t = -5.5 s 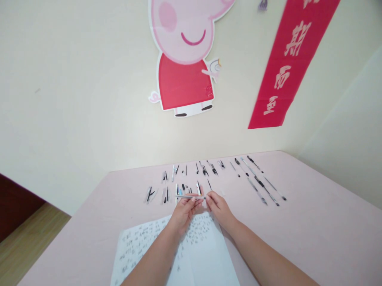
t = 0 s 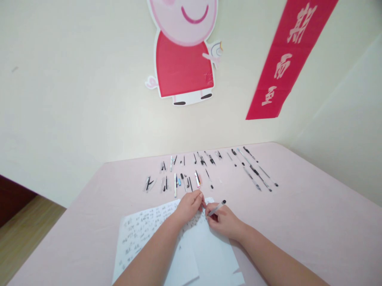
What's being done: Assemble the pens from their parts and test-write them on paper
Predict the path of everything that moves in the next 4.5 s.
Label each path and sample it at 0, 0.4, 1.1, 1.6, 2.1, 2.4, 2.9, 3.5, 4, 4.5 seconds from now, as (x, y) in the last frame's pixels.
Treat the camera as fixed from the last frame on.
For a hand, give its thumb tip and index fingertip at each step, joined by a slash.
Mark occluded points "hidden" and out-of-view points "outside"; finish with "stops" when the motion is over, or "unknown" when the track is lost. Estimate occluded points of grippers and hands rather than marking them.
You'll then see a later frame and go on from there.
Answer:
clear pen with black end cap: (217, 208) (217, 208) (223, 201) (233, 196) (219, 195) (222, 191) (212, 212) (210, 216) (230, 194) (227, 195)
left hand: (202, 196)/(204, 204) (202, 196)/(204, 205) (202, 195)/(205, 205) (203, 194)/(204, 204) (203, 193)/(204, 203) (203, 193)/(204, 202) (206, 193)/(206, 189) (203, 192)/(202, 188) (203, 194)/(201, 191) (203, 196)/(203, 194)
right hand: (212, 219)/(208, 220) (213, 219)/(208, 221) (213, 209)/(211, 210) (226, 185)/(222, 179) (218, 193)/(216, 180) (222, 190)/(219, 177) (209, 209)/(203, 191) (207, 211)/(200, 193) (217, 192)/(216, 194) (216, 194)/(215, 195)

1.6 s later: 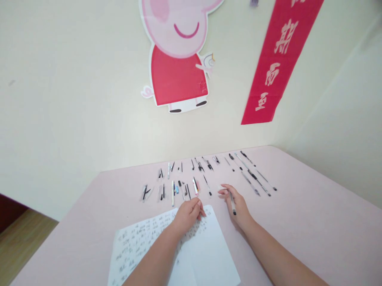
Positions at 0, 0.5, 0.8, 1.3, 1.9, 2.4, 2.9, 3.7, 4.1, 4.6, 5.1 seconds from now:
clear pen with black end cap: (232, 203) (218, 202) (221, 198) (211, 221) (209, 226) (228, 201) (226, 202) (224, 197) (223, 197) (221, 197) (217, 194)
left hand: (201, 202)/(202, 212) (201, 201)/(203, 212) (201, 201)/(202, 210) (204, 201)/(204, 196) (201, 200)/(200, 196) (201, 202)/(200, 199) (201, 204)/(201, 202) (205, 207)/(205, 207) (204, 206)/(205, 207) (205, 207)/(206, 208) (202, 199)/(201, 201)
right hand: (224, 192)/(220, 186) (217, 201)/(214, 187) (220, 197)/(217, 183) (207, 219)/(200, 199) (205, 220)/(198, 201) (216, 199)/(214, 202) (215, 201)/(213, 203) (213, 198)/(214, 202) (213, 198)/(213, 202) (212, 198)/(214, 203) (223, 189)/(225, 195)

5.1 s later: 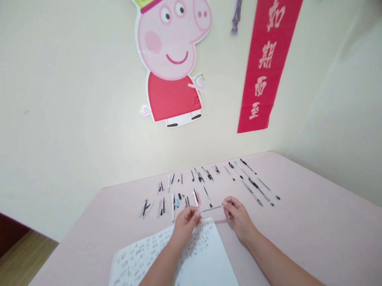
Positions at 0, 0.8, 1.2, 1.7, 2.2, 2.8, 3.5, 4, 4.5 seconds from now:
clear pen with black end cap: (216, 207) (210, 216) (238, 192) (247, 197) stops
left hand: (201, 213)/(200, 215) (194, 207)/(193, 210) (198, 209)/(198, 209) (198, 210)/(199, 210) (198, 210)/(198, 210) (199, 211)/(199, 214) (201, 215)/(198, 219) stops
right hand: (222, 202)/(225, 208) (213, 218)/(211, 218) (240, 196)/(239, 200) (247, 196)/(249, 201) (249, 197)/(250, 200) (238, 198)/(236, 200) (228, 198)/(226, 200) (219, 173)/(215, 169) (216, 175)/(212, 171)

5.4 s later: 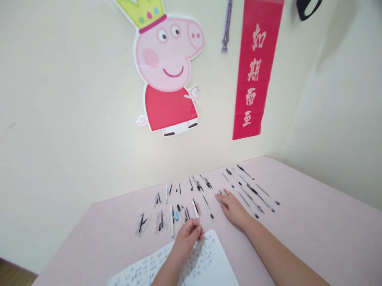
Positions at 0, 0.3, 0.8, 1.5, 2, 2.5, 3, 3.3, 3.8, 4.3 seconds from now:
short clear pen barrel: (218, 195) (218, 199) (217, 203) (200, 219) (194, 221) stops
left hand: (204, 226)/(201, 231) (204, 226)/(201, 231) (203, 224)/(203, 231) (202, 215)/(204, 215) (193, 220)/(196, 218) stops
right hand: (224, 205)/(214, 196) (222, 205)/(214, 196) (221, 203)/(216, 202) (204, 220)/(199, 214) (225, 198)/(220, 198) (224, 199)/(219, 201) (223, 199)/(218, 203) (216, 202)/(210, 202) (204, 216)/(201, 216) (203, 216)/(203, 218)

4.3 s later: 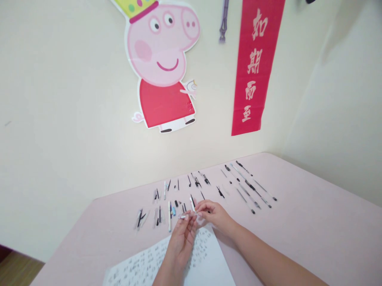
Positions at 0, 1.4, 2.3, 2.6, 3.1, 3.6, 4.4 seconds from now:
short black pen part: (221, 194) (221, 193) (197, 212) (197, 211) (198, 213) (194, 214) (191, 214)
right hand: (198, 213)/(199, 214) (222, 195)/(219, 194) (203, 212)/(200, 213) (203, 212)/(199, 211) (200, 214)/(197, 214) (198, 215)/(198, 216) (205, 206)/(203, 206)

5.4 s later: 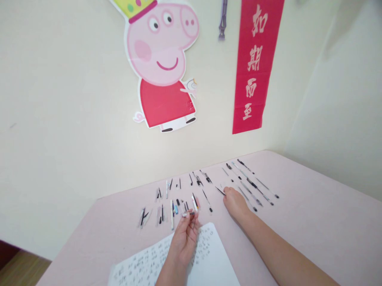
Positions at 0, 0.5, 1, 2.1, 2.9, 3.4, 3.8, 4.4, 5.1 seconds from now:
thin black pen refill: (221, 191) (215, 191) (209, 197) (205, 207) (197, 209) stops
right hand: (227, 196)/(224, 195) (210, 196)/(210, 196) (203, 203)/(204, 202) (199, 211)/(199, 210) (199, 212)/(198, 206) (219, 196)/(212, 188) (218, 194)/(217, 187) (219, 195)/(218, 190) (222, 196)/(217, 196)

